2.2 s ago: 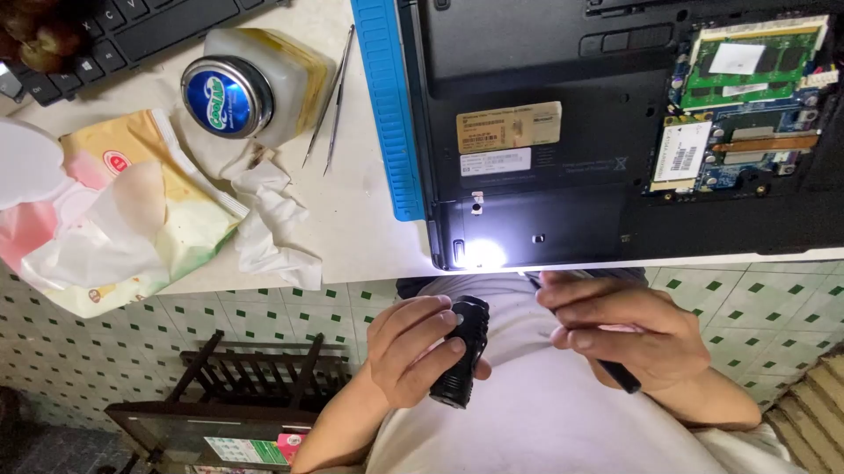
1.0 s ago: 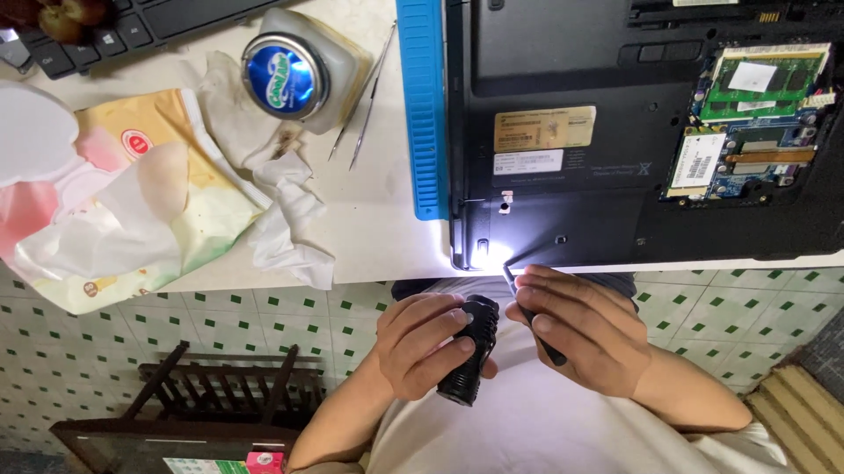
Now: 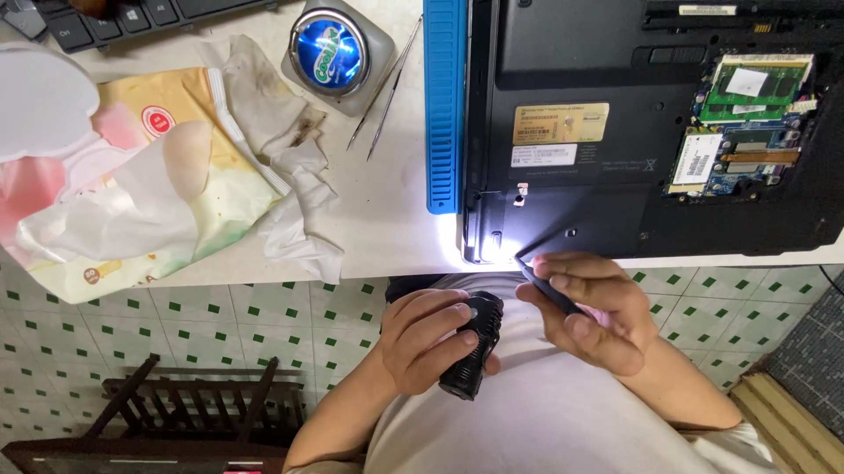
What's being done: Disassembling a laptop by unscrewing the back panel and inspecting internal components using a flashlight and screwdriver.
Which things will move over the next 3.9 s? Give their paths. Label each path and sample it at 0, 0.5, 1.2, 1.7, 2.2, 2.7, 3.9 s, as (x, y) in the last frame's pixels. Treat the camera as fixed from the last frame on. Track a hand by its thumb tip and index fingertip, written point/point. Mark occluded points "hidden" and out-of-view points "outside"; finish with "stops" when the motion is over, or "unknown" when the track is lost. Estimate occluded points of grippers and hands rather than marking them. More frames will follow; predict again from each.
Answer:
black flashlight: (472, 345) (470, 342) (457, 328) (444, 322) (440, 325) (428, 324) (429, 328)
black precision screwdriver: (554, 295) (536, 294) (537, 294) (535, 292) (539, 295) (543, 297) (538, 292)
left hand: (498, 368)/(469, 335) (495, 368)/(467, 330) (479, 353)/(453, 315) (467, 351)/(437, 309) (465, 354)/(435, 310) (454, 347)/(422, 308) (451, 360)/(420, 314)
right hand: (550, 316)/(560, 284) (519, 311)/(556, 305) (527, 307)/(550, 290) (542, 327)/(547, 288) (566, 323)/(541, 282) (532, 300)/(544, 290) (542, 293)/(543, 295)

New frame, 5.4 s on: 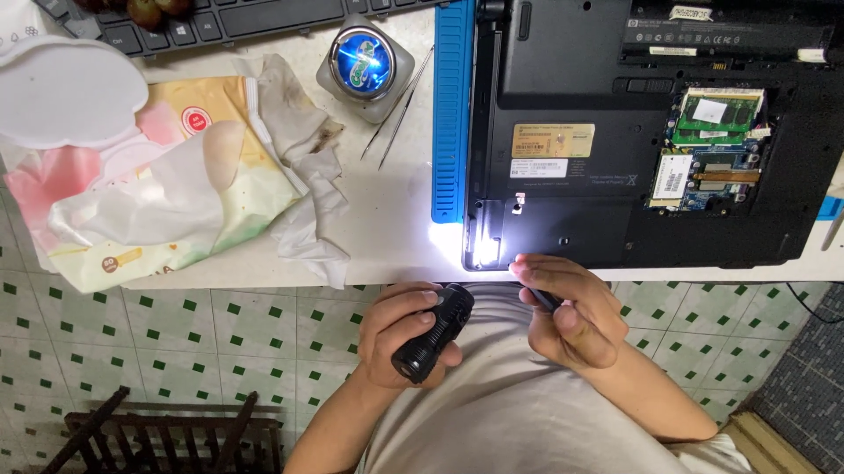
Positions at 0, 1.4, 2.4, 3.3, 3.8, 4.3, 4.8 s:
black flashlight: (434, 333) (437, 333) (426, 333) (408, 280) (449, 319) (406, 281) (423, 287)
black precision screwdriver: (541, 295) (542, 289) (533, 300) (539, 296) (540, 302) (558, 310) (608, 301)
left hand: (457, 362)/(426, 318) (459, 360)/(430, 317) (446, 357)/(416, 313) (430, 286)/(387, 276) (468, 336)/(434, 316) (411, 297)/(355, 268) (441, 312)/(399, 261)
right hand: (538, 290)/(557, 310) (516, 279)/(563, 304) (535, 313)/(526, 294) (528, 296)/(534, 296) (520, 295)/(545, 315) (549, 316)/(539, 304) (587, 297)/(678, 321)

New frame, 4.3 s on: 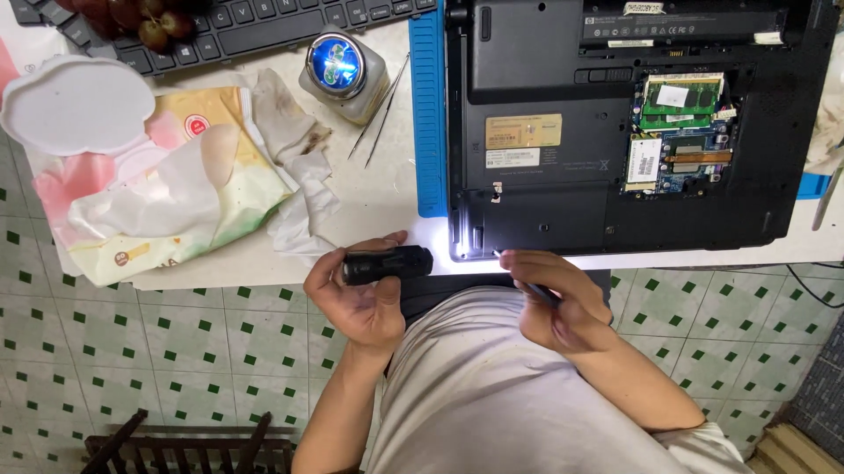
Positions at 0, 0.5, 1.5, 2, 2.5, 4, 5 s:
black flashlight: (388, 265) (403, 269) (476, 305) (428, 291) (419, 302) (412, 252) (403, 249)
black precision screwdriver: (534, 287) (577, 272) (581, 281) (535, 354) hidden (514, 207) hidden
left hand: (393, 279)/(339, 253) (420, 292)/(379, 245) (494, 346)/(449, 325) (434, 312)/(387, 306) (422, 332)/(375, 322) (432, 285)/(372, 270) (425, 274)/(364, 265)
right hand: (526, 293)/(515, 282) (561, 273)/(639, 282) (616, 291)/(555, 270) (558, 361)/(513, 356) (468, 330)/(462, 317) (492, 213)/(526, 195) (465, 221)/(449, 211)

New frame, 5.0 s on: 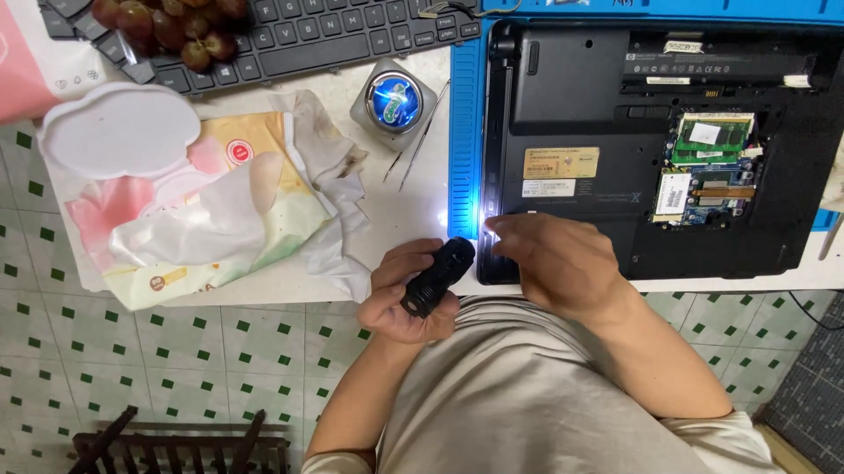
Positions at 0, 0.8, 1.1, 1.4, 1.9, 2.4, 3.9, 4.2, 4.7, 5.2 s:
left hand: (461, 302)/(401, 293) (461, 306)/(405, 295) (460, 305)/(405, 297) (464, 305)/(408, 295) (461, 301)/(403, 294) (463, 300)/(404, 294) (433, 302)/(401, 298) (458, 291)/(404, 292) stops
right hand: (508, 254)/(492, 243) (505, 233)/(513, 244) (501, 235)/(522, 236) (502, 239)/(509, 248) (505, 234)/(538, 236) (512, 240)/(526, 243) (487, 250)/(523, 242) (501, 238)/(519, 236) (503, 234)/(534, 232) (496, 240)/(526, 230)

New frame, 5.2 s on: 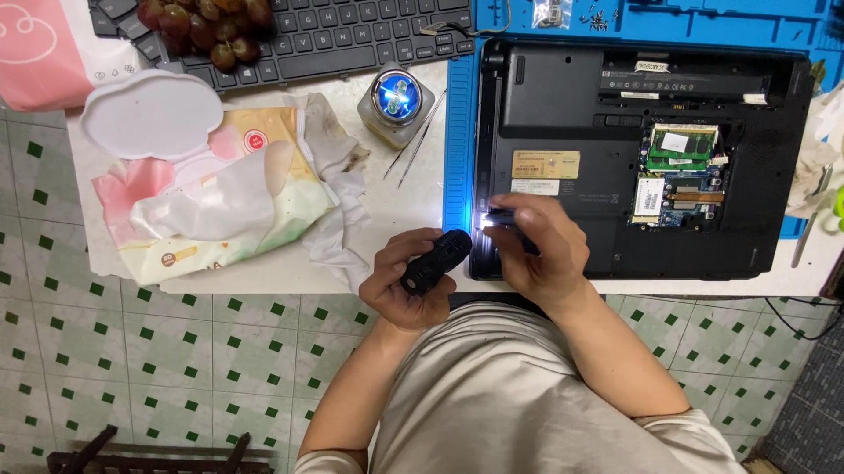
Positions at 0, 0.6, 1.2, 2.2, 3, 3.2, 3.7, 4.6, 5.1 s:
black flashlight: (437, 262) (438, 263) (437, 261) (604, 257) (560, 240) (562, 241) (546, 246) (527, 248) (512, 249)
black precision screwdriver: (506, 219) (508, 222) (535, 212) (710, 164) outside outside outside outside outside
left hand: (455, 274)/(402, 270) (456, 275)/(402, 271) (456, 276)/(402, 269) (599, 282)/(555, 271) (568, 255)/(526, 224) (567, 257)/(528, 232) (549, 262)/(505, 250) (528, 266)/(476, 262) (517, 260)/(467, 254)
right hand: (488, 226)/(515, 209) (498, 224)/(521, 213) (521, 220)/(583, 193) (711, 164)/(774, 126) outside outside outside outside outside

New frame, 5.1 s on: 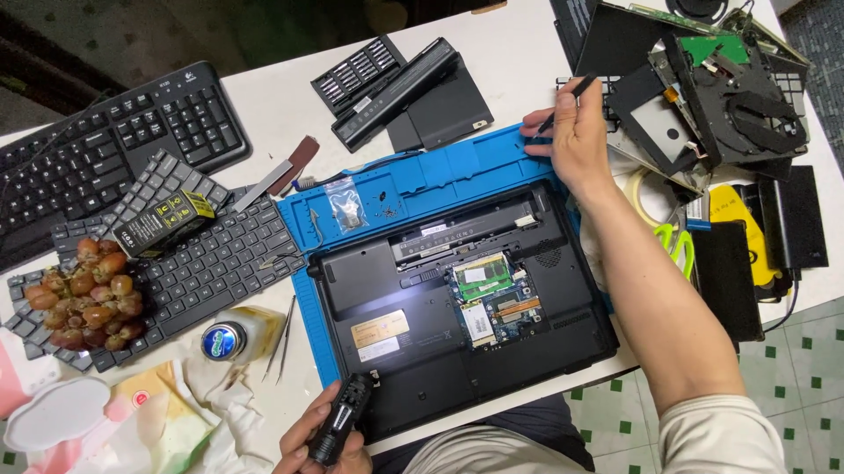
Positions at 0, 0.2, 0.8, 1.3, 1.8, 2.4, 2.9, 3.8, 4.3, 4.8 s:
black flashlight: (340, 420) (334, 423) (318, 423) (312, 426) stops
black precision screwdriver: (563, 105) (581, 103) (583, 394) (527, 431) outside outside outside (434, 469) (565, 432) (540, 408)
left hand: (353, 426)/(311, 434) (351, 434)/(302, 437) (330, 436)/(310, 454) (318, 441)/(314, 441) (333, 445)/(313, 446) (336, 453)/(299, 452) (359, 455)/(343, 452) (386, 442)/(365, 429) (409, 430)/(385, 411) outside/(327, 469)
right hand: (563, 94)/(558, 99) (586, 84)/(586, 90) (560, 390)/(561, 372) (519, 430)/(520, 422) outside outside outside outside (566, 416)/(542, 429) (521, 404)/(510, 401)

